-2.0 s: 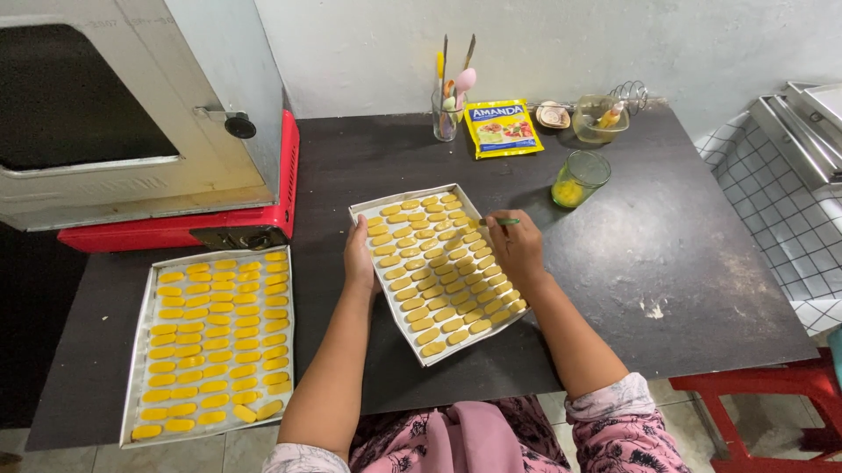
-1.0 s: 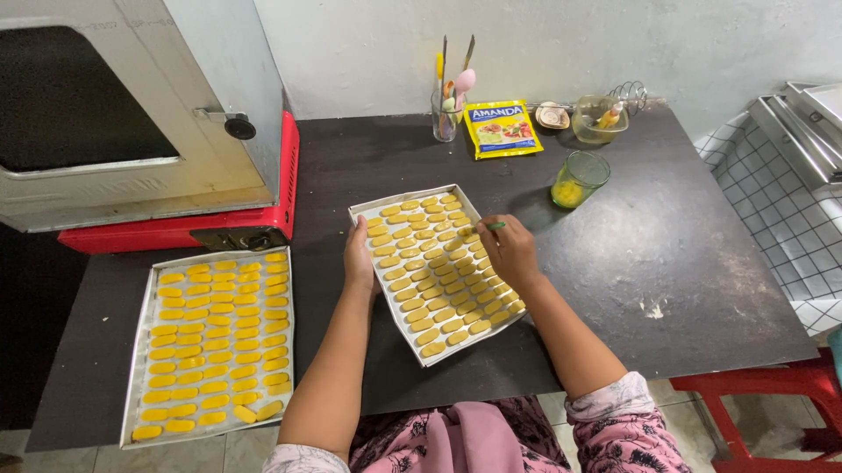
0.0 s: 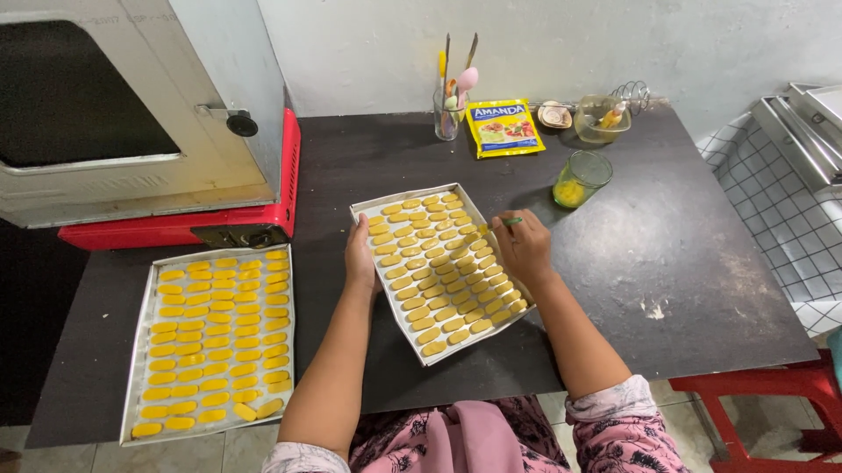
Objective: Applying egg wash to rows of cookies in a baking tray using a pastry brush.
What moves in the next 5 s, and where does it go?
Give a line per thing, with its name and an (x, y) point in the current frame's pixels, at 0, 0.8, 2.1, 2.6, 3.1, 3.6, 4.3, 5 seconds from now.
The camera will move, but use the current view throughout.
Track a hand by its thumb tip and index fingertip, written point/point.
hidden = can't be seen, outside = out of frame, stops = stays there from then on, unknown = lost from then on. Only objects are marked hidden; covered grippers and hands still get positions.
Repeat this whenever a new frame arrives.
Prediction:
green-handled pastry brush: (489, 227) (486, 231) (509, 219) (501, 229) (520, 212) (609, 150) (605, 163) (606, 173)
left hand: (364, 213)/(373, 209) (363, 213)/(372, 208) (364, 214)/(373, 210) (364, 212)/(373, 209) (365, 215)/(373, 212) (380, 215)/(393, 217) (396, 224)/(403, 221) (403, 223)/(412, 221)
right hand: (495, 218)/(497, 221) (489, 222)/(492, 226) (515, 205)/(508, 214) (509, 213)/(510, 221) (525, 199)/(521, 204) (614, 138)/(619, 145) (614, 148)/(614, 156) (622, 162)/(616, 169)

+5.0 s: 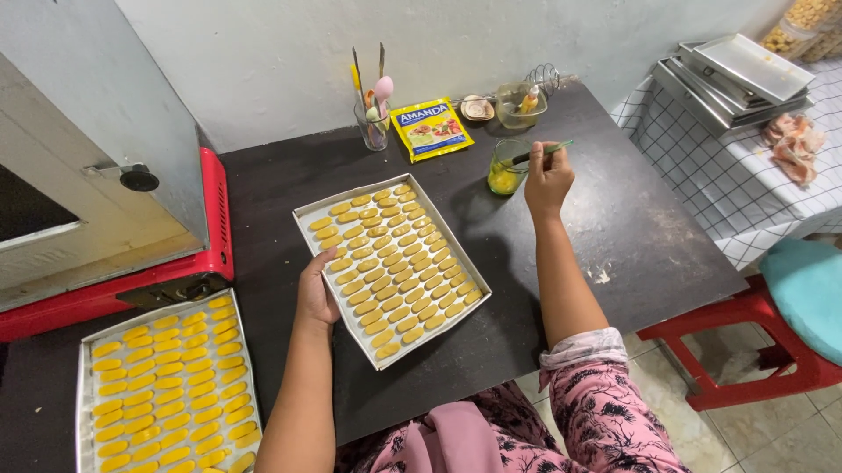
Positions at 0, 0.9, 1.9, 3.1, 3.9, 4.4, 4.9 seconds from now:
green-handled pastry brush: (529, 156) (514, 175) (432, 222) (444, 218) (433, 219) (420, 234) (426, 234)
left hand: (340, 245)/(351, 239) (340, 245)/(338, 234) stops
right hand: (540, 144)/(537, 151) (538, 163)/(528, 167) (441, 207)/(435, 212) (452, 202)/(447, 209) (448, 206)/(439, 206) (429, 227)/(422, 224) (433, 230)/(428, 228)

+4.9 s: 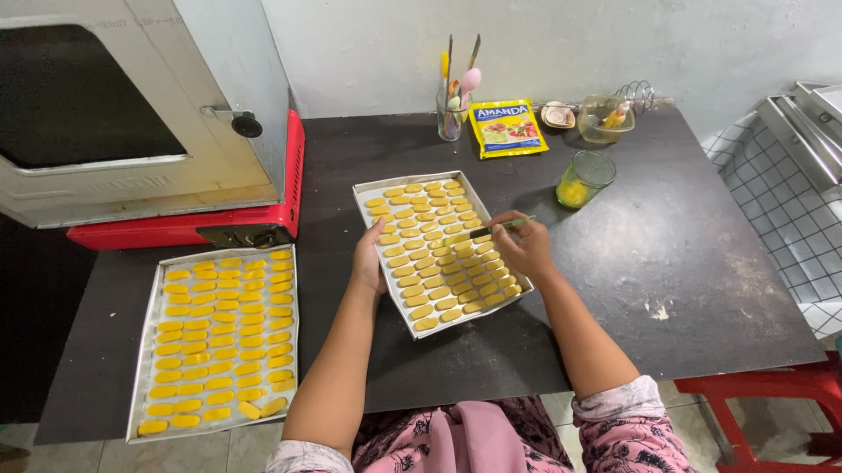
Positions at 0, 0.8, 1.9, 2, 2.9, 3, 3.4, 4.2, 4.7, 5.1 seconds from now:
green-handled pastry brush: (485, 231) (491, 225) (487, 225) (499, 216) (602, 177) (603, 177) (619, 172) (578, 183) (437, 244) (436, 247)
left hand: (391, 216)/(399, 212) (390, 216)/(396, 211) (391, 215)/(396, 210) (390, 215)/(396, 210) (387, 213)/(404, 216) (389, 214)/(406, 215) (390, 215)/(406, 215) (389, 213)/(405, 214) (370, 203)/(398, 201) (364, 208)/(395, 204)
right hand: (494, 229)/(489, 225) (502, 217)/(492, 217) (498, 213)/(497, 217) (514, 205)/(512, 206) (606, 167)/(609, 171) (613, 165)/(613, 170) (627, 171)/(622, 170) (602, 182)/(591, 182) (454, 234)/(447, 234) (448, 237)/(443, 239)

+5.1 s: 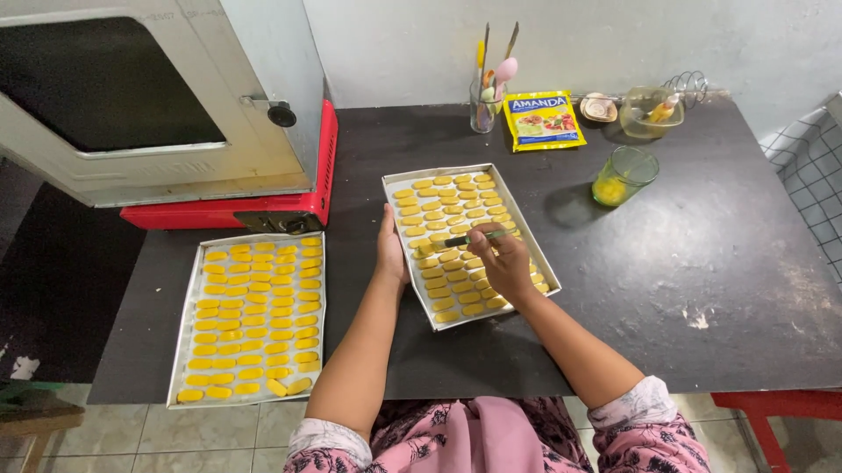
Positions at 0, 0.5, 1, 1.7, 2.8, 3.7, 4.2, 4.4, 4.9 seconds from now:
green-handled pastry brush: (462, 240) (461, 241) (467, 238) (471, 238) (488, 228) (497, 226) (499, 225) (528, 203) (672, 146)
right hand: (475, 231)/(470, 232) (475, 232)/(468, 235) (485, 227)/(476, 230) (486, 226)/(475, 233) (506, 219)/(497, 218) (513, 216)/(502, 216) (516, 211)/(507, 216) (548, 191)/(539, 195) (689, 127)/(687, 135)

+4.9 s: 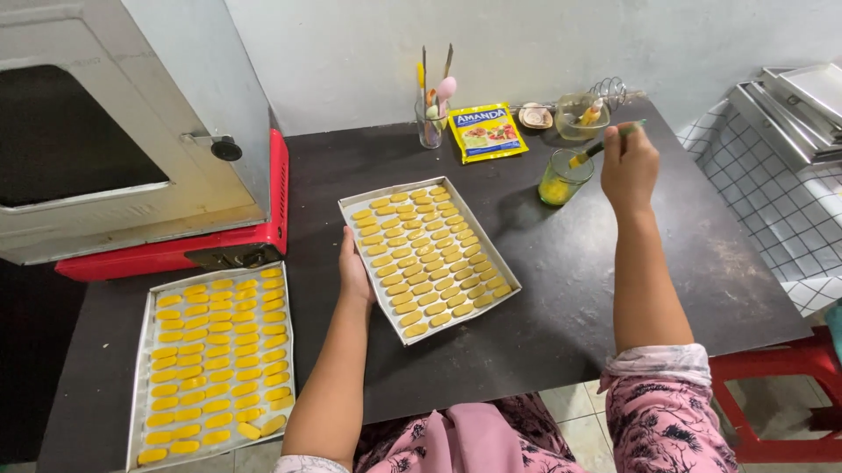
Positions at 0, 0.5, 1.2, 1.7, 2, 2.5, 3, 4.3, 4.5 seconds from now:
green-handled pastry brush: (601, 146) (579, 170) (581, 166) (604, 156) (560, 177) (468, 230) (459, 235) (469, 232) (482, 223)
right hand: (613, 127)/(613, 135) (582, 154)/(589, 165) (586, 153)/(588, 158) (626, 142)/(617, 149) (591, 164)/(576, 173) (484, 209)/(477, 218) (469, 218)/(464, 225) (476, 218)/(475, 223) (497, 207)/(489, 214)

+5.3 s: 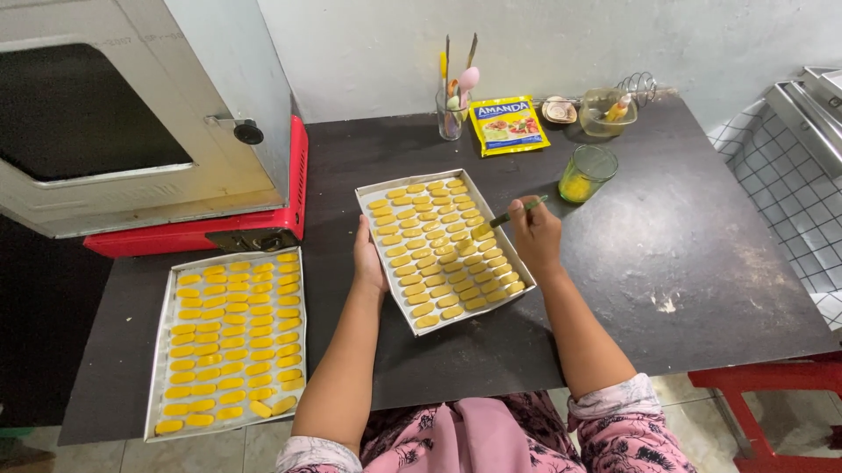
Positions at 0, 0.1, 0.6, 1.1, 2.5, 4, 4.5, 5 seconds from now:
green-handled pastry brush: (504, 218) (500, 219) (502, 222) (495, 225) (497, 227) (497, 226) (489, 231) (454, 238)
right hand: (517, 203)/(513, 207) (514, 204)/(506, 211) (516, 205)/(512, 210) (507, 208)/(503, 213) (505, 211)/(508, 216) (507, 211)/(507, 218) (493, 217)/(493, 222) (476, 224)/(464, 229)

